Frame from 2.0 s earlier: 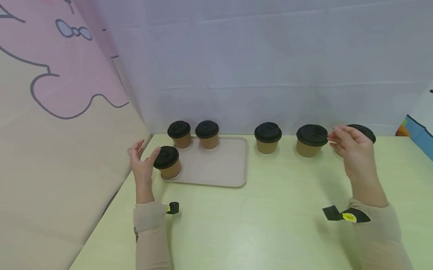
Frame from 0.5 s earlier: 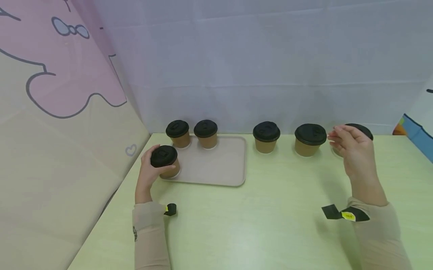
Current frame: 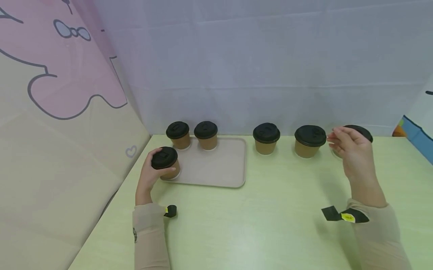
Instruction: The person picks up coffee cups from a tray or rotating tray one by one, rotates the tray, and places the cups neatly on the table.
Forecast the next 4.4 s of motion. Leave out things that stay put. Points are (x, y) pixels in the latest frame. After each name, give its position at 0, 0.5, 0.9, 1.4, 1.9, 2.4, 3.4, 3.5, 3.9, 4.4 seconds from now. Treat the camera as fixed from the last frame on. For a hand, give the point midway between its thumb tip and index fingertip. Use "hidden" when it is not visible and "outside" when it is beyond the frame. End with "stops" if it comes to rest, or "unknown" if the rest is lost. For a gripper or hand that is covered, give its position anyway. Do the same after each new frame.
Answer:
brown paper cup with black lid: (166, 163) (167, 162) (166, 162) (166, 162) (167, 161) (168, 160) (182, 155) (185, 154) (204, 157) (227, 158)
left hand: (167, 158) (167, 159) (167, 158) (167, 158) (167, 157) (167, 156) (182, 151) (185, 151) (205, 154) (228, 155)
right hand: (333, 130) (333, 130) (332, 130) (331, 130) (335, 129) (341, 128) (385, 124) (392, 124) (408, 124) (404, 125)

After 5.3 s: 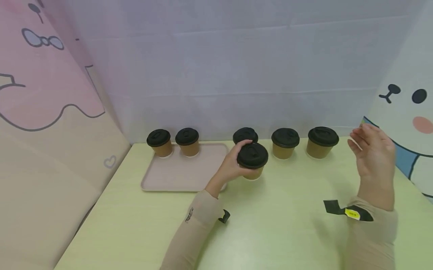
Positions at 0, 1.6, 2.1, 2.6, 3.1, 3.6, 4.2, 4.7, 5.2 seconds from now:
brown paper cup with black lid: (252, 160) (330, 161) (333, 158) (334, 161) (336, 164) (337, 168) (339, 171) (340, 170) (343, 172)
left hand: (254, 156) (333, 155) (335, 152) (336, 156) (338, 159) (340, 163) (341, 166) (343, 166) (346, 167)
right hand: (361, 125) (403, 126) (405, 127) (408, 128) (412, 126) (411, 126) (407, 128) stops

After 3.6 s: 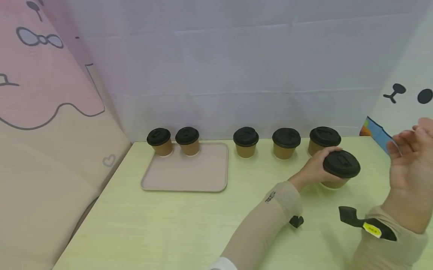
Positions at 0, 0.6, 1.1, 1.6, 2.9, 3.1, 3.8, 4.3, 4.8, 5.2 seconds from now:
left hand: (341, 164) (343, 168) (345, 168) (348, 168) (349, 169) (348, 168) (340, 158) (319, 149) (301, 149) (278, 147)
right hand: (416, 127) (412, 129) (412, 129) (408, 129) (401, 129) (400, 128) (387, 127) (385, 126) (382, 128) (378, 127)

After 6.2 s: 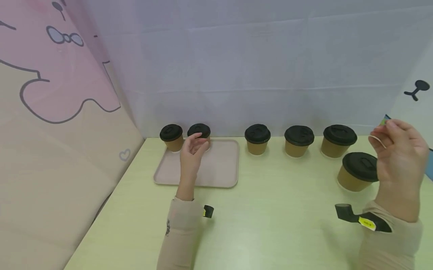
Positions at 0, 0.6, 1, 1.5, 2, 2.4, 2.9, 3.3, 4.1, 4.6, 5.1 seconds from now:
left hand: (204, 139) (186, 142) (183, 143) (177, 144) (172, 144) (179, 144) (180, 144) (179, 144) (173, 144) (165, 144) (166, 143)
right hand: (386, 123) (378, 123) (378, 123) (376, 122) (372, 122) (366, 123) (362, 122) (364, 123) (344, 126) (268, 134) (233, 126)

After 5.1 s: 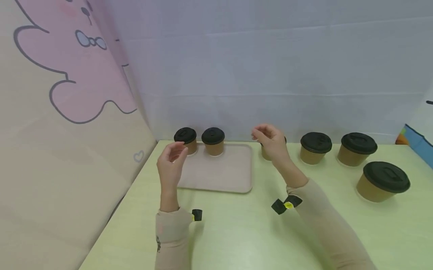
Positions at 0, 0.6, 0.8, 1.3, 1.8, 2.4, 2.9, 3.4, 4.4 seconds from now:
left hand: (184, 146) (184, 145) (181, 146) (179, 145) (178, 144) stops
right hand: (252, 131) (226, 130) (221, 130) (212, 133) stops

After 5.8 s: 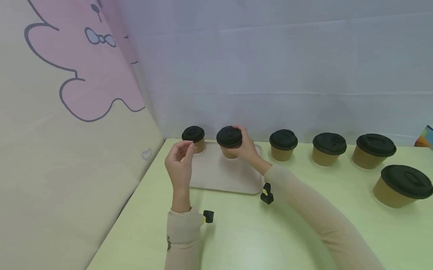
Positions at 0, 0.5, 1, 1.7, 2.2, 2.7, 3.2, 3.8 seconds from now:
brown paper cup with black lid: (230, 142) (235, 147) (245, 148) (269, 153) (297, 151) (320, 154) (335, 160) (341, 166)
right hand: (229, 138) (233, 143) (244, 145) (267, 148) (297, 146) (321, 149) (337, 153) (343, 160)

